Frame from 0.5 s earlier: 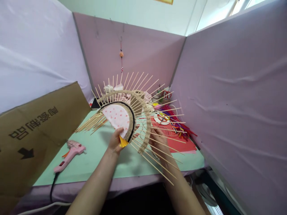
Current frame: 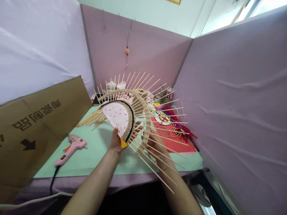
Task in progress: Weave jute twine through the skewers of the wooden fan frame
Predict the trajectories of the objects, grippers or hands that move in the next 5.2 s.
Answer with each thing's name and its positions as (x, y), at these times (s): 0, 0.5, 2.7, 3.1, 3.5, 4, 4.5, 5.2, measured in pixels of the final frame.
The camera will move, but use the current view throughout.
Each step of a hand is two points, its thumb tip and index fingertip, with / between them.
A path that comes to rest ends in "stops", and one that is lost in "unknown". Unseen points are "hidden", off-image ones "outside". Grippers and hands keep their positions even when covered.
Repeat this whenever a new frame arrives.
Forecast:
semicircular wooden skewer fan frame: (127, 107) (128, 110) (134, 111) (128, 111) (124, 108) (122, 108) (122, 108) (130, 110)
loose jute twine strand: (149, 148) (150, 159) (152, 149) (153, 147) (158, 142) (158, 139) (158, 139) (151, 149)
left hand: (119, 127)/(132, 118) (114, 126)/(136, 120) (125, 130)/(138, 123) (123, 128)/(135, 119) (120, 127)/(132, 118) (120, 127)/(131, 117) (120, 127)/(131, 117) (125, 126)/(135, 123)
right hand: (144, 132)/(144, 131) (141, 136)/(140, 138) (151, 147)/(151, 153) (156, 160)/(151, 156) (174, 154)/(169, 149) (180, 152)/(178, 148) (181, 153)/(184, 145) (142, 157)/(134, 156)

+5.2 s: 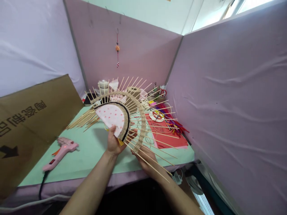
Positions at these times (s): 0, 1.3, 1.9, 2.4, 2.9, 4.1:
semicircular wooden skewer fan frame: (122, 109) (124, 110) (136, 105) (132, 106) (128, 106) (125, 86)
loose jute twine strand: (144, 147) (147, 154) (147, 154) (147, 154) (147, 154) (146, 133)
left hand: (117, 126)/(128, 122) (125, 129)/(131, 124) (112, 121)/(118, 120) (137, 129)/(143, 128) (138, 131)/(145, 131) (135, 109)/(142, 106)
right hand: (137, 156)/(128, 155) (159, 126)/(146, 116) (157, 123)/(152, 119) (154, 124)/(148, 114) (149, 120)/(143, 112) (149, 135)/(149, 121)

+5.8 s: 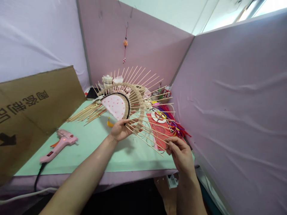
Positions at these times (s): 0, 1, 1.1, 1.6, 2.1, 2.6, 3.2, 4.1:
semicircular wooden skewer fan frame: (123, 98) (119, 101) (121, 100) (122, 102) (118, 100) (117, 99) (128, 103) (125, 104)
loose jute twine strand: (156, 141) (140, 137) (139, 137) (141, 138) (150, 135) (151, 135) (143, 137) (153, 135)
left hand: (129, 121)/(137, 120) (128, 118)/(135, 114) (129, 118)/(136, 115) (129, 119)/(136, 117) (127, 118)/(134, 113) (128, 118)/(133, 112) (136, 120)/(143, 116) (133, 127)/(140, 124)
right hand: (168, 142)/(167, 141) (135, 149)/(133, 150) (132, 150)/(130, 151) (141, 147)/(140, 147) (166, 143)/(165, 143) (169, 147)/(168, 149) (138, 145)/(136, 148) (156, 129)/(155, 130)

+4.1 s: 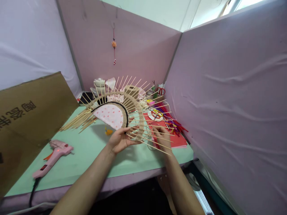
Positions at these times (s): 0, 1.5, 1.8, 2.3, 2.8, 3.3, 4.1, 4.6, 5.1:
semicircular wooden skewer fan frame: (119, 107) (119, 110) (119, 111) (109, 116) (109, 118) (108, 126) (108, 129) stops
pink hot glue gun: (55, 158) (55, 158) (55, 158) (55, 158) (55, 158) (55, 158) (56, 154) (51, 163) (89, 191)
loose jute twine strand: (151, 135) (147, 138) (145, 137) (138, 144) (137, 152) (138, 156) stops
left hand: (130, 129)/(137, 126) (133, 129)/(138, 128) (131, 131)/(136, 129) (121, 138)/(126, 131) (120, 146)/(126, 144) (116, 152)/(121, 151) (64, 154)/(54, 146) (51, 173)/(65, 163) (89, 203)/(98, 201)
right hand: (153, 128)/(152, 130) (147, 136)/(142, 136) (144, 135)/(137, 140) (135, 144)/(127, 154) (132, 156)/(123, 160) (124, 167)/(119, 158) (119, 180)/(119, 163) (123, 179)/(121, 170) (121, 176)/(119, 165)

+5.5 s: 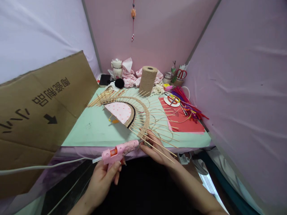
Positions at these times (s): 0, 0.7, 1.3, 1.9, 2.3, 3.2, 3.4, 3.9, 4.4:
semicircular wooden skewer fan frame: (130, 106) (130, 106) (130, 106) (129, 106) (129, 107) (129, 107) (130, 107) (134, 105) (136, 103)
pink hot glue gun: (118, 152) (118, 151) (118, 152) (118, 152) (121, 155) (90, 122) (90, 125) stops
loose jute twine strand: (158, 131) (158, 131) (158, 131) (158, 131) (158, 131) (157, 132) (158, 131) (158, 139) (158, 148)
left hand: (119, 159)/(123, 163) (120, 159)/(122, 163) (120, 159)/(122, 166) (120, 159)/(117, 179) (123, 163)/(116, 179) (106, 126)/(98, 123) (120, 118)/(127, 121) (130, 118)/(132, 115) (132, 122)/(134, 118)
right hand: (142, 145)/(138, 134) (142, 145)/(138, 135) (142, 146)/(138, 132) (142, 146)/(139, 136) (141, 147)/(139, 135) (142, 146)/(140, 136) (142, 146)/(140, 136) (156, 141)/(155, 138) (161, 150)/(158, 156)

